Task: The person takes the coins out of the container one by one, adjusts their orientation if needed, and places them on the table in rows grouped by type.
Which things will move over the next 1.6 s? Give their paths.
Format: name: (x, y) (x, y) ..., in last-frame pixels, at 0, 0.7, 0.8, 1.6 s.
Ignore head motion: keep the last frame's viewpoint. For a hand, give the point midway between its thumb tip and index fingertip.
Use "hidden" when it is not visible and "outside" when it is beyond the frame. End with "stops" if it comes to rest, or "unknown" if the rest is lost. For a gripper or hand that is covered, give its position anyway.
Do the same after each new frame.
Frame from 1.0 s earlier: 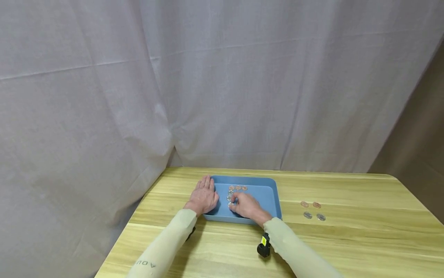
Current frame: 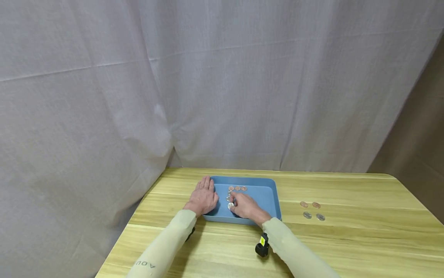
silver coin: (231, 205) (237, 205) (238, 205) (259, 201)
right hand: (238, 205) (243, 203) (244, 202) (267, 200)

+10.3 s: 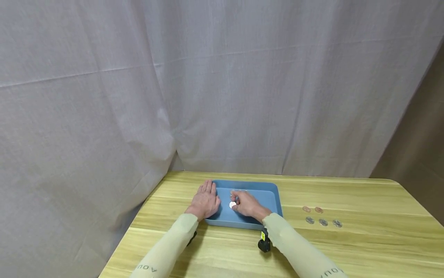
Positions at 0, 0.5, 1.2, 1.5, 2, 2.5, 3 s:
silver coin: (232, 205) (232, 205) (235, 206) (243, 204) (258, 201) (276, 201) (295, 202)
right hand: (239, 204) (239, 204) (243, 205) (250, 204) (264, 201) (283, 200) (303, 201)

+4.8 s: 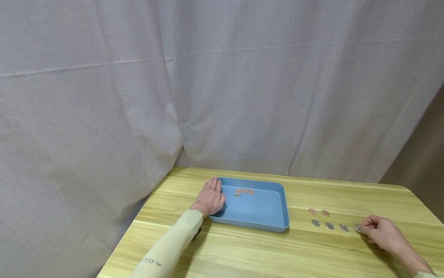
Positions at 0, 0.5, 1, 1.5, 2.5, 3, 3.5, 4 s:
right hand: (365, 226) (368, 227) (370, 230) (373, 224) (329, 198) (302, 190) (280, 191) (264, 193)

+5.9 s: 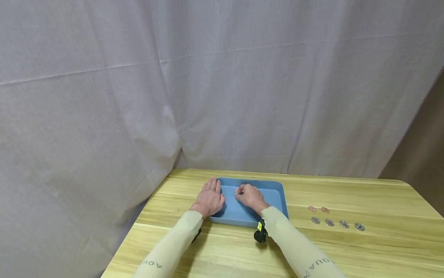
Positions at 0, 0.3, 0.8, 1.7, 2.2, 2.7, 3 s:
silver coin: (237, 195) (237, 196) (236, 196) (235, 197) (242, 199) (256, 201) (266, 203)
right hand: (244, 194) (244, 196) (244, 195) (242, 196) (249, 199) (262, 201) (272, 203)

